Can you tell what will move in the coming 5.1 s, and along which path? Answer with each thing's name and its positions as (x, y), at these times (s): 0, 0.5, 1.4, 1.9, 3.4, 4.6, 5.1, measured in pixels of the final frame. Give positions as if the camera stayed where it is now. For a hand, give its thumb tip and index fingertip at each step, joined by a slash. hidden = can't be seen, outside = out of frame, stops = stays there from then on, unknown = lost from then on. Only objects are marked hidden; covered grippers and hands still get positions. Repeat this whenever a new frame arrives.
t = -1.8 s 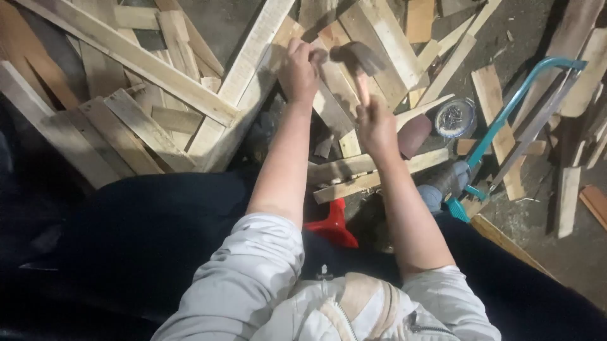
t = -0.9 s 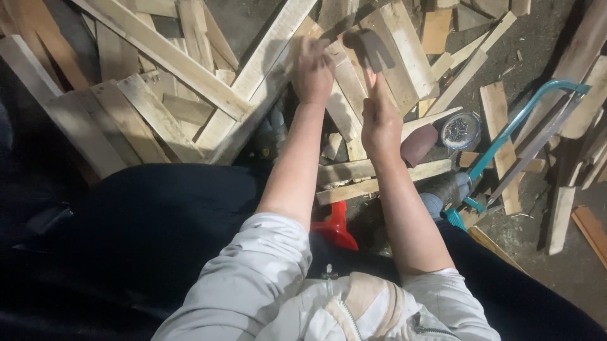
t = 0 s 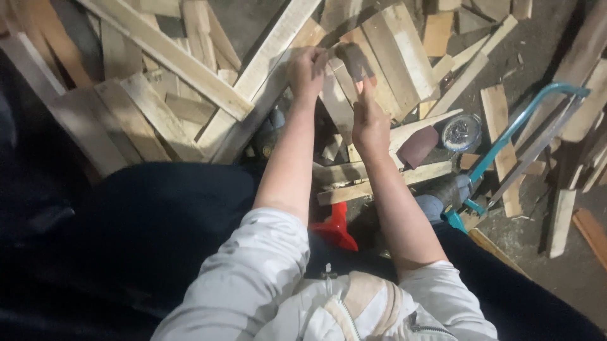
claw hammer with wooden handle and black grip: (364, 93) (398, 102) (388, 97) (362, 94) (363, 77) (356, 52) (375, 46)
left hand: (331, 53)/(325, 57) (333, 61)/(328, 44) (321, 61)/(322, 42) (321, 61)/(319, 45) (318, 65)/(317, 46) (322, 70)/(310, 48) (328, 74)/(309, 51)
right hand: (360, 108)/(363, 79) (388, 117)/(403, 91) (380, 117)/(394, 89) (353, 113)/(358, 86) (359, 96)/(353, 59) (349, 58)/(322, 28) (372, 58)/(345, 22)

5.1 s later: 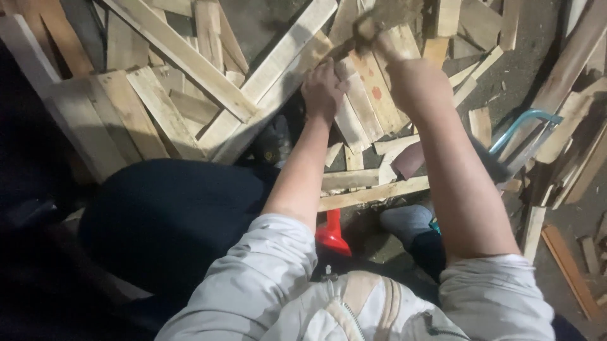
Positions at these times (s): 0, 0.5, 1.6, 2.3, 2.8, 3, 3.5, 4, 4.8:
claw hammer with wooden handle and black grip: (398, 61) (385, 48) (431, 111) (414, 132) stops
left hand: (346, 84)/(330, 59) (346, 83)/(333, 59) (339, 86)/(334, 71) (328, 83)/(325, 74) (334, 87)/(330, 80) (337, 86)/(333, 78) (339, 83)/(333, 76) (334, 86)/(331, 84) (335, 88)/(333, 84)
right hand: (398, 71)/(376, 35) (381, 55)/(369, 10) (417, 125)/(442, 102) (443, 178)/(447, 173) (444, 175)/(447, 170) (436, 173)/(441, 169) (454, 170)/(455, 169) (464, 174)/(464, 168) (460, 172)/(466, 168)

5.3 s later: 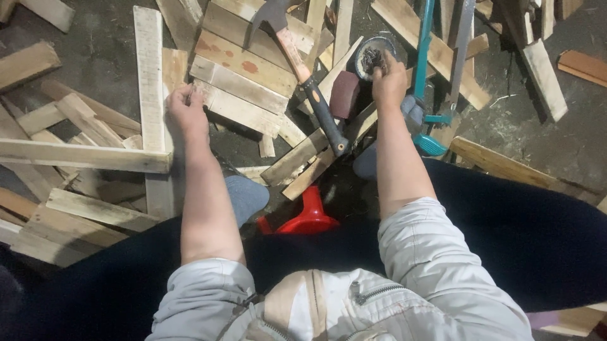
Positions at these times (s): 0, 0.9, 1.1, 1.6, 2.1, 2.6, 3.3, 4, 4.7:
small metal nail: hidden hidden hidden hidden hidden (378, 75) (379, 61) (379, 61) (382, 73)
right hand: (380, 71)/(387, 53) (381, 73)/(387, 60) (374, 75)/(371, 68) (381, 73)/(380, 52) (381, 65)/(381, 65) (385, 61)/(384, 59) (388, 58)/(388, 57) (392, 60)/(386, 60) (387, 72)/(386, 74)

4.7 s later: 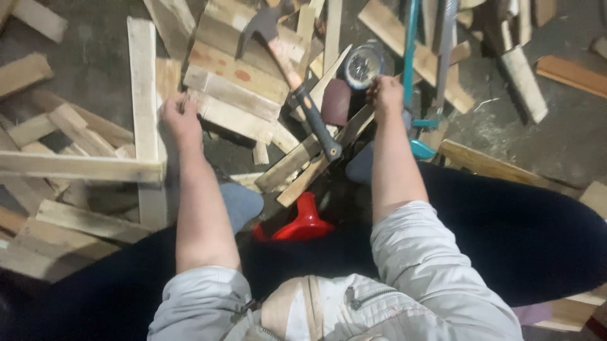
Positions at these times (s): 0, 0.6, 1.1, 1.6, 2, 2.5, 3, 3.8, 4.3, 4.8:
claw hammer with wooden handle and black grip: (293, 79) (293, 79) (293, 79) (293, 79) (306, 74) (297, 65) (278, 54) (276, 102) (273, 102) (256, 96)
small metal nail: (374, 81) (275, 78) (268, 87) (265, 86) (197, 104) (195, 95) (192, 93) (190, 93) stops
left hand: (188, 101)/(183, 98) (266, 94)/(269, 86) (272, 94)/(266, 83) (260, 94)/(262, 88) (194, 107)/(194, 107) (199, 99)/(197, 99) (198, 95)/(194, 96) (194, 97)/(188, 94) stops
right hand: (379, 80)/(377, 82) (281, 78)/(282, 78) (274, 85)/(280, 79) (270, 86)/(270, 81) (305, 88)/(317, 73) (298, 94)/(310, 85) (273, 86)/(270, 73) (276, 121)/(270, 119) (275, 120)/(270, 119) (256, 111)/(259, 108)

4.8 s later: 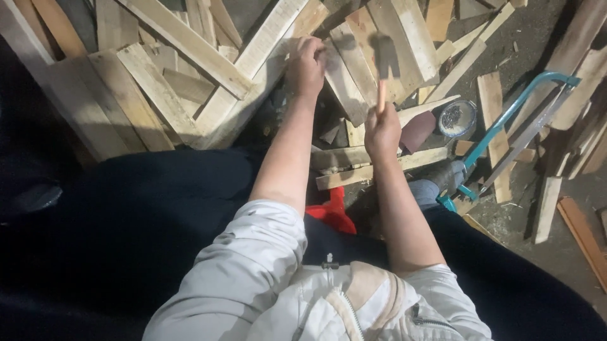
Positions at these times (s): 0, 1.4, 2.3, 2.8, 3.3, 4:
claw hammer with wooden handle and black grip: (381, 99) (361, 79) (354, 95) (354, 93) (362, 106) (362, 116)
left hand: (322, 56)/(322, 49) (335, 83)/(302, 73) (335, 86)/(335, 91) (336, 87)/(332, 91) (336, 87)/(324, 85) (323, 55)/(319, 39)
right hand: (372, 111)/(376, 110) (358, 107)/(369, 73) (351, 110)/(349, 84) (348, 105)/(352, 74) (356, 122)/(366, 96) (353, 128)/(363, 105)

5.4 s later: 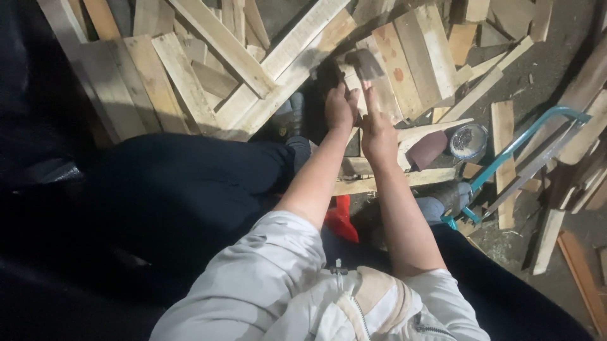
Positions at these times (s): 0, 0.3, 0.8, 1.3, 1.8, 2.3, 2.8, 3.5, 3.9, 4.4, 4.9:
claw hammer with wooden handle and black grip: (371, 99) (389, 86) (389, 93) (379, 104) (383, 102) (368, 98) (443, 91) (437, 92) (398, 80) (386, 86) (423, 95)
left hand: (357, 91)/(346, 88) (359, 86)/(347, 82) (358, 89)/(343, 84) (358, 89)/(342, 84) (355, 92)/(342, 85) (354, 92)/(345, 86) (350, 96)/(339, 88) (354, 94)/(345, 89) (350, 96)/(340, 86) (349, 62)/(348, 47) (359, 50)/(352, 39)
right hand: (363, 116)/(369, 89) (380, 107)/(393, 81) (380, 112)/(393, 88) (371, 116)/(378, 89) (370, 118)/(374, 92) (361, 114)/(364, 84) (421, 108)/(458, 86) (421, 125)/(441, 82) (392, 110)/(404, 71) (381, 116)/(390, 73) (409, 121)/(434, 93)

